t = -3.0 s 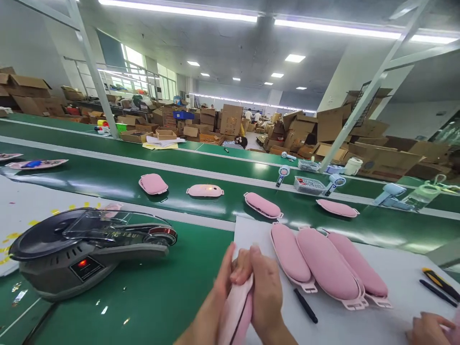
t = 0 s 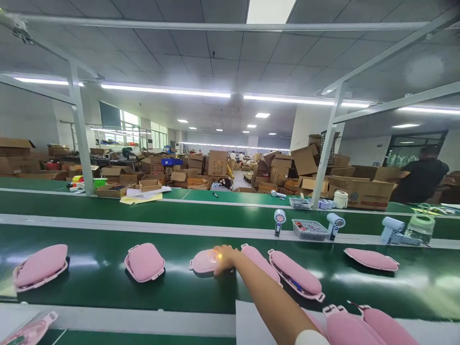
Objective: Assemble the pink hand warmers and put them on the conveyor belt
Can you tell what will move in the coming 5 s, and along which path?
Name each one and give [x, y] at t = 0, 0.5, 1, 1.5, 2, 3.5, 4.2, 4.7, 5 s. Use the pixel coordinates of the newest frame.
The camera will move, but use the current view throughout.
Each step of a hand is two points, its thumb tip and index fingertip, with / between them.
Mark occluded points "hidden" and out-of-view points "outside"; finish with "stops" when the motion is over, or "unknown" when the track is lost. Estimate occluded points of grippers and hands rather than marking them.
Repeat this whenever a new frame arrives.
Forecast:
pink hand warmer: [295, 274] [302, 275] outside hidden outside outside outside outside hidden
right hand: [213, 245]/[216, 239] [287, 267]/[289, 262] outside/[231, 279] outside outside outside outside outside outside

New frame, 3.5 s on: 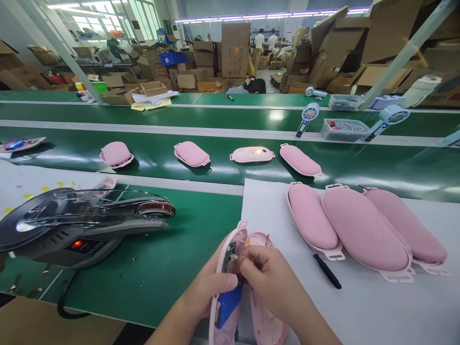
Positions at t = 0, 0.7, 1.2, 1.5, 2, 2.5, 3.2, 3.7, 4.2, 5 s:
pink hand warmer: [241, 292] [245, 284] [245, 287] [239, 305] [244, 317] [244, 321] [239, 299] [229, 289] [239, 288] [234, 308]
left hand: [237, 281]/[248, 235] [242, 278]/[250, 229] [236, 285]/[247, 229] [235, 284]/[245, 231] [237, 290]/[245, 232] [244, 294]/[248, 237] [234, 264]/[234, 234] [228, 260]/[212, 222] [239, 267]/[252, 262] [226, 278]/[247, 244]
right hand: [243, 264]/[249, 279] [261, 246]/[263, 232] [257, 245]/[255, 239] [247, 256]/[245, 273] [243, 282]/[249, 295] [253, 275]/[261, 290] [267, 277]/[268, 253] [251, 296]/[255, 259] [256, 302]/[265, 254] [264, 301]/[259, 260]

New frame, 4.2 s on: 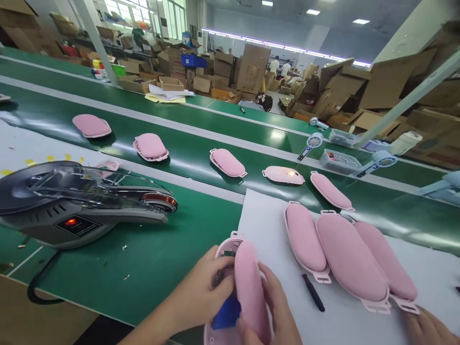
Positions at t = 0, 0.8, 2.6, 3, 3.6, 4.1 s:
pink hand warmer: [237, 292] [237, 310] [238, 334] [250, 304] [239, 268] [229, 256]
left hand: [235, 273]/[248, 270] [220, 282]/[245, 251] [237, 251]/[243, 229] [283, 334]/[274, 250] [225, 263]/[237, 255] [215, 256]/[223, 243]
right hand: [245, 312]/[260, 265] [256, 310]/[253, 269] [371, 301]/[366, 268] [258, 231]/[263, 216] [252, 278]/[249, 260] [252, 267]/[244, 252]

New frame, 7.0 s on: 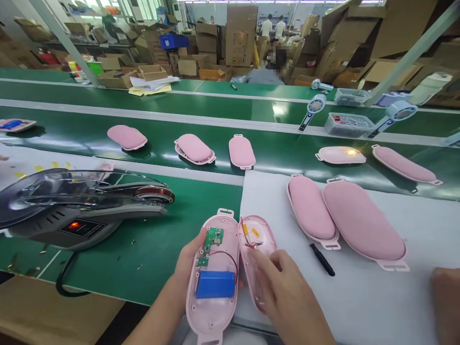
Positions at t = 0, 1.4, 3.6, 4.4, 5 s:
pink hand warmer: [230, 272] [243, 285] [246, 292] [250, 303] [252, 312]
left hand: [209, 228]/[241, 244] [235, 246]/[253, 238] unknown
right hand: [261, 270]/[246, 253] [242, 260]/[237, 270] [253, 272]/[261, 293] [258, 275]/[263, 294] [254, 270]/[258, 290]

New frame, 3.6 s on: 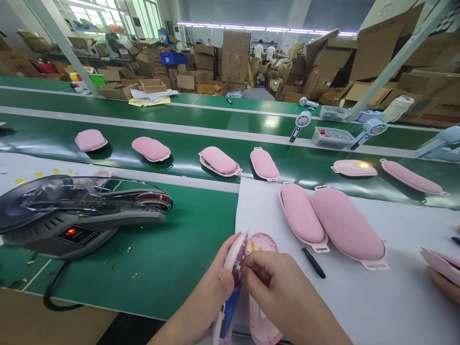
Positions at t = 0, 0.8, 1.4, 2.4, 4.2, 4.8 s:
pink hand warmer: [243, 289] [246, 297] [247, 304] [235, 296] [238, 281] [239, 286]
black screwdriver: [313, 263] [313, 263] [313, 263] hidden [330, 266] [330, 266]

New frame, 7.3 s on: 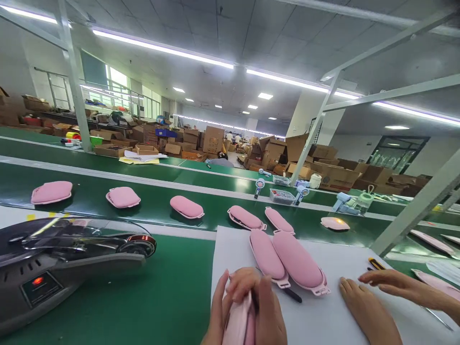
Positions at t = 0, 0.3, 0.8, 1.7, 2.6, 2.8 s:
pink hand warmer: [241, 321] outside [236, 305] [223, 287] [234, 218] [240, 215]
left hand: [221, 312]/[237, 277] [219, 312]/[241, 297] [226, 340]/[236, 301] [208, 289]/[215, 284] [194, 269]/[199, 258] [206, 279]/[214, 276]
right hand: [315, 283]/[309, 269] [235, 300]/[217, 328] [276, 268]/[263, 277] [233, 289]/[227, 282] [238, 208]/[241, 205] [229, 202]/[231, 199]

